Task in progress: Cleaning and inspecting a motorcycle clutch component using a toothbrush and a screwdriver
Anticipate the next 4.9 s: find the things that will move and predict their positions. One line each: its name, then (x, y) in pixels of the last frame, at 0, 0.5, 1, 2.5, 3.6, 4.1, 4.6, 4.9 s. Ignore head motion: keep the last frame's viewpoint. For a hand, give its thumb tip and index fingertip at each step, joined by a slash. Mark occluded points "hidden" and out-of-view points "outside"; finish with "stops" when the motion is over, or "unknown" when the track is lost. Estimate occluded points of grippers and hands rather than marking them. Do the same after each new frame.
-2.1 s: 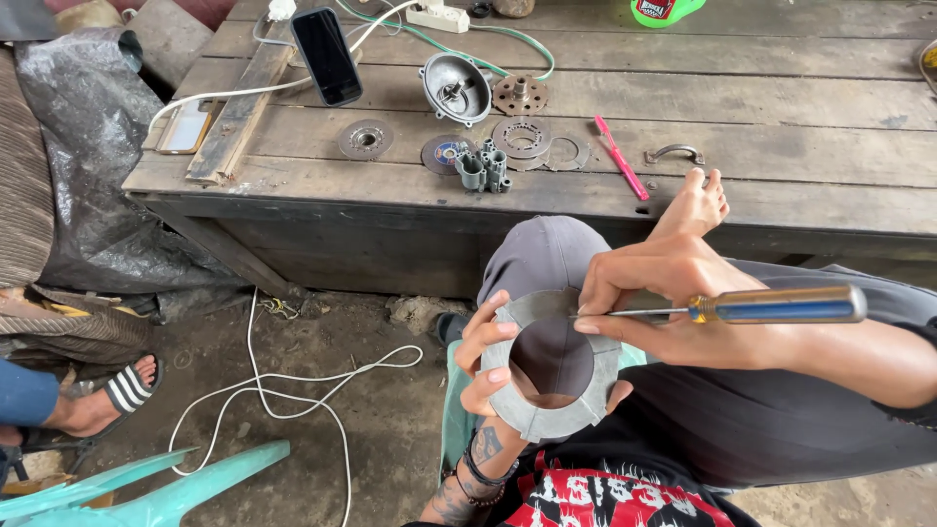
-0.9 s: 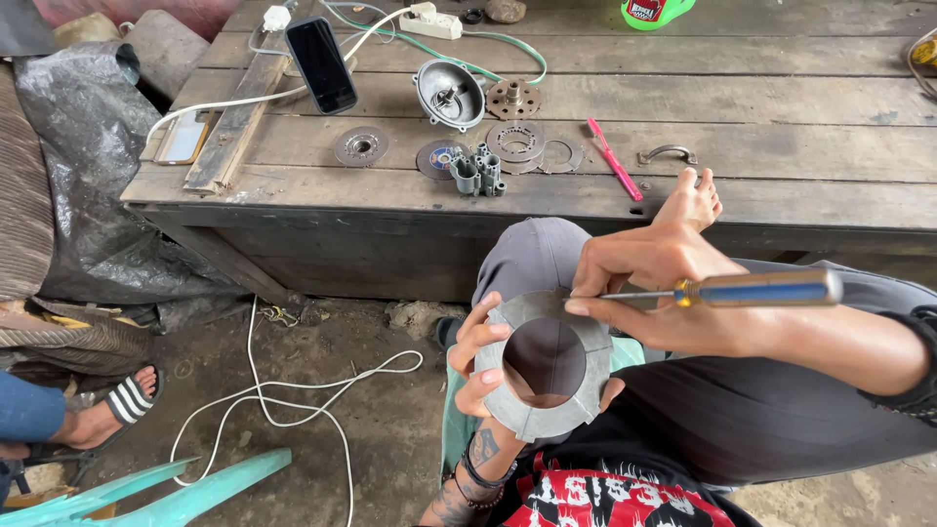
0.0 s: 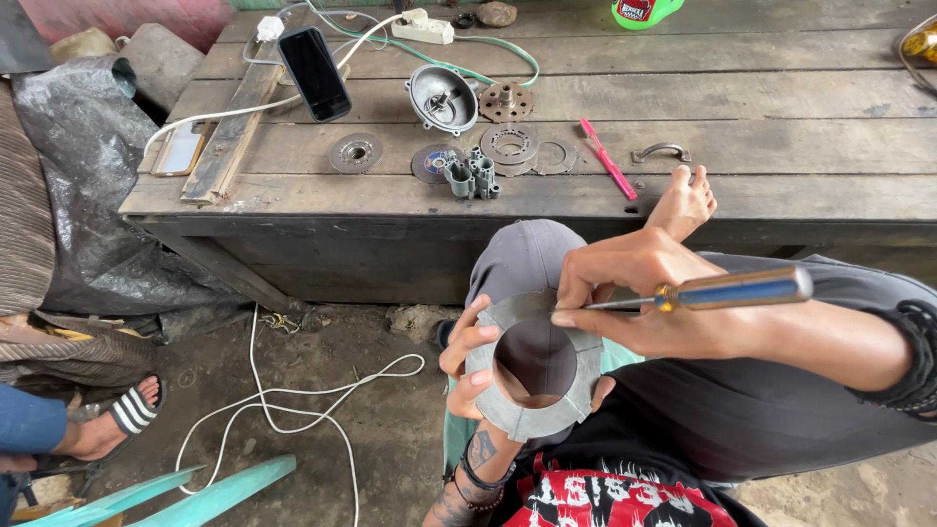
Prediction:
grey ring-shaped clutch plate with outer tabs: (534, 365) (534, 365) (534, 365) (534, 365) (536, 363) (535, 364) (613, 369) (760, 336)
screwdriver with blue and yellow handle: (679, 297) (685, 286) (680, 298) (679, 299) (662, 310) (675, 301) outside outside
left hand: (610, 388)/(483, 374) (610, 387)/(487, 376) (611, 387)/(486, 376) (610, 385)/(486, 374) (612, 388)/(490, 375) (593, 391)/(466, 340) (562, 246)/(676, 255) (674, 358)/(730, 275)
right hand: (560, 315)/(579, 317) (565, 298)/(588, 301) (565, 307)/(584, 307) (563, 312)/(579, 314) (557, 330)/(584, 329) (590, 335)/(606, 323) (900, 420)/(848, 386) outside/(837, 352)

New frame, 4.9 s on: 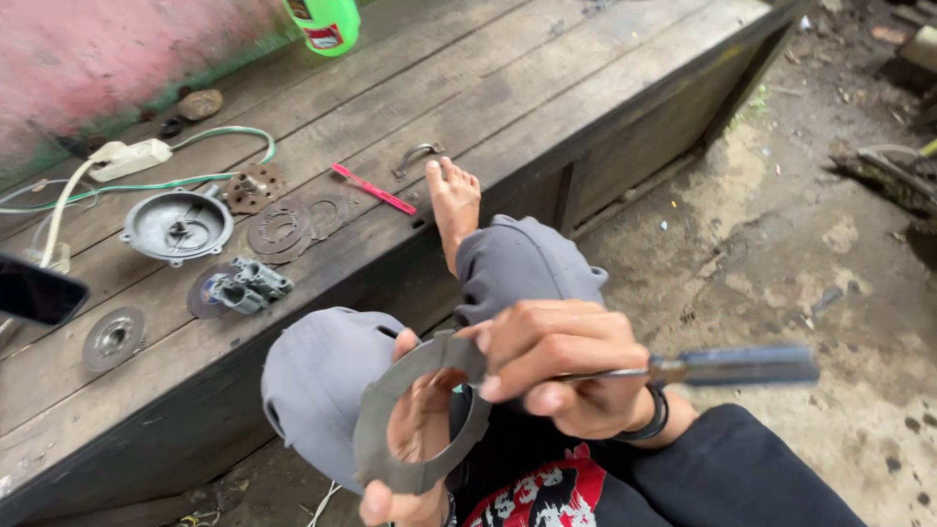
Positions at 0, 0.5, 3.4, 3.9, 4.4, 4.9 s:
grey ring-shaped clutch plate with outer tabs: (425, 414) (426, 455) hidden hidden (155, 277) (315, 220)
screwdriver with blue and yellow handle: (666, 370) (621, 422) (424, 368) stops
left hand: (382, 473)/(418, 330) (449, 399)/(505, 351) outside (110, 443)/(67, 425) (266, 303)/(216, 268) (294, 213)/(326, 209)
right hand: (536, 402)/(483, 393) (498, 436)/(469, 405) (402, 348)/(417, 354) stops

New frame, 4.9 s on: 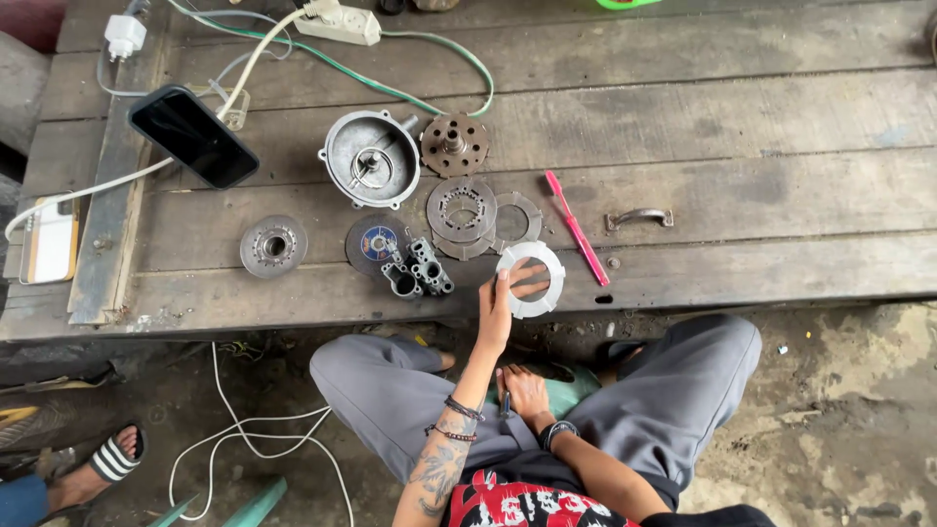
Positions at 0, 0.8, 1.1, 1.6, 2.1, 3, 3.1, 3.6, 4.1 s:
grey ring-shaped clutch plate with outer tabs: (529, 278) (559, 257) (557, 218) (550, 360) outside outside outside outside outside
screwdriver with blue and yellow handle: (507, 400) (507, 398) (507, 397) (571, 452) outside outside outside outside outside
left hand: (516, 265)/(541, 266) (517, 225)/(540, 240) (549, 215)/(553, 200) (546, 377)/(533, 331) outside outside outside outside outside
right hand: (495, 370)/(503, 378) (498, 377)/(501, 367) (500, 375)/(503, 370) (512, 348)/(519, 322) outside outside outside outside outside

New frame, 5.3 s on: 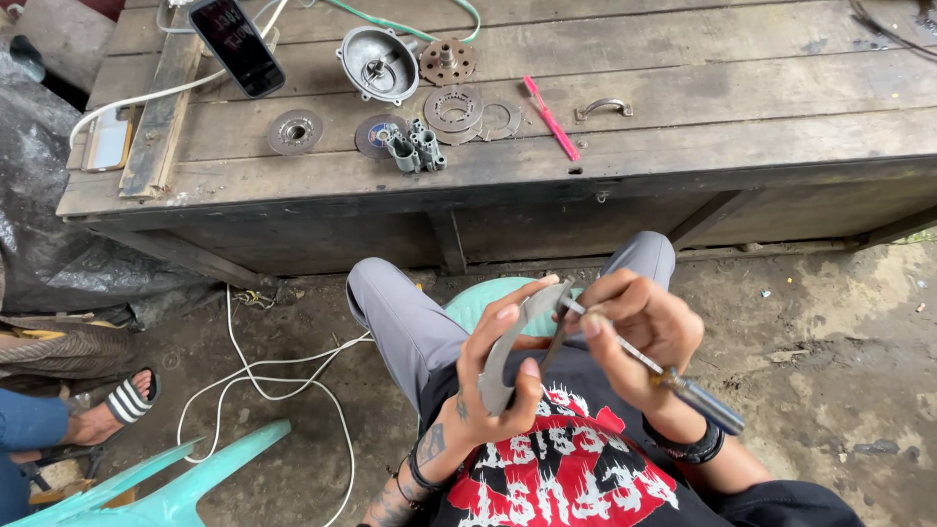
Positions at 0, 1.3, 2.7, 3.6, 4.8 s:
grey ring-shaped clutch plate with outer tabs: (524, 347) (517, 347) (548, 338) (430, 306) (451, 311)
screwdriver with blue and yellow handle: (657, 372) (632, 379) (648, 369) (571, 209) (511, 142)
left hand: (527, 359)/(515, 311) (522, 361)/(507, 305) (545, 358)/(558, 281) (444, 324)/(393, 256) (460, 330)/(420, 253)
right hand: (591, 318)/(607, 331) (587, 313)/(605, 330) (594, 316)/(606, 324) (539, 221)/(540, 225) (527, 165)/(509, 150)

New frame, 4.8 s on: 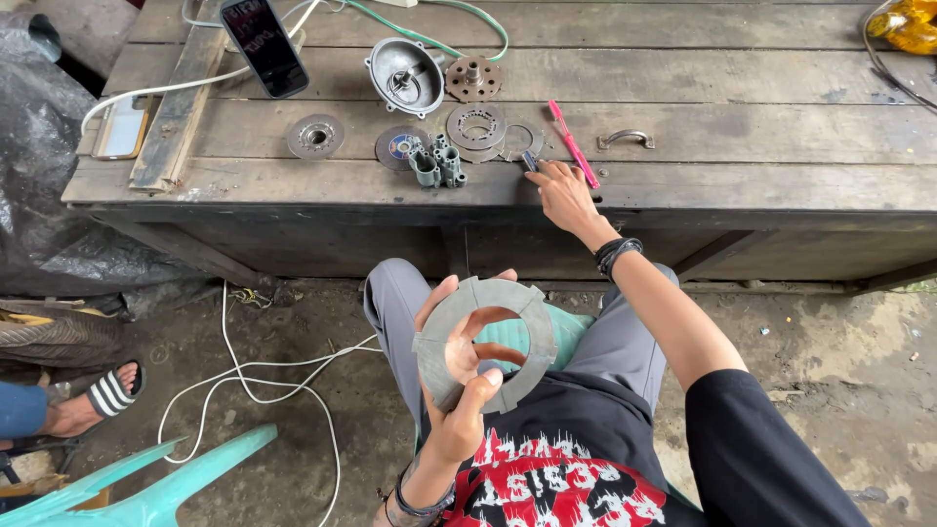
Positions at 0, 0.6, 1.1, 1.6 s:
grey ring-shaped clutch plate with outer tabs: (485, 347) (518, 271) (511, 167) (515, 164)
screwdriver with blue and yellow handle: (533, 165) (540, 173) (561, 162) (613, 186)
left hand: (492, 367)/(457, 284) (512, 254)/(529, 247) (517, 146)/(518, 146) (507, 151)/(508, 135)
right hand: (547, 189)/(529, 173) (542, 188)/(548, 172) (569, 174)/(564, 161) (618, 191)/(614, 184)

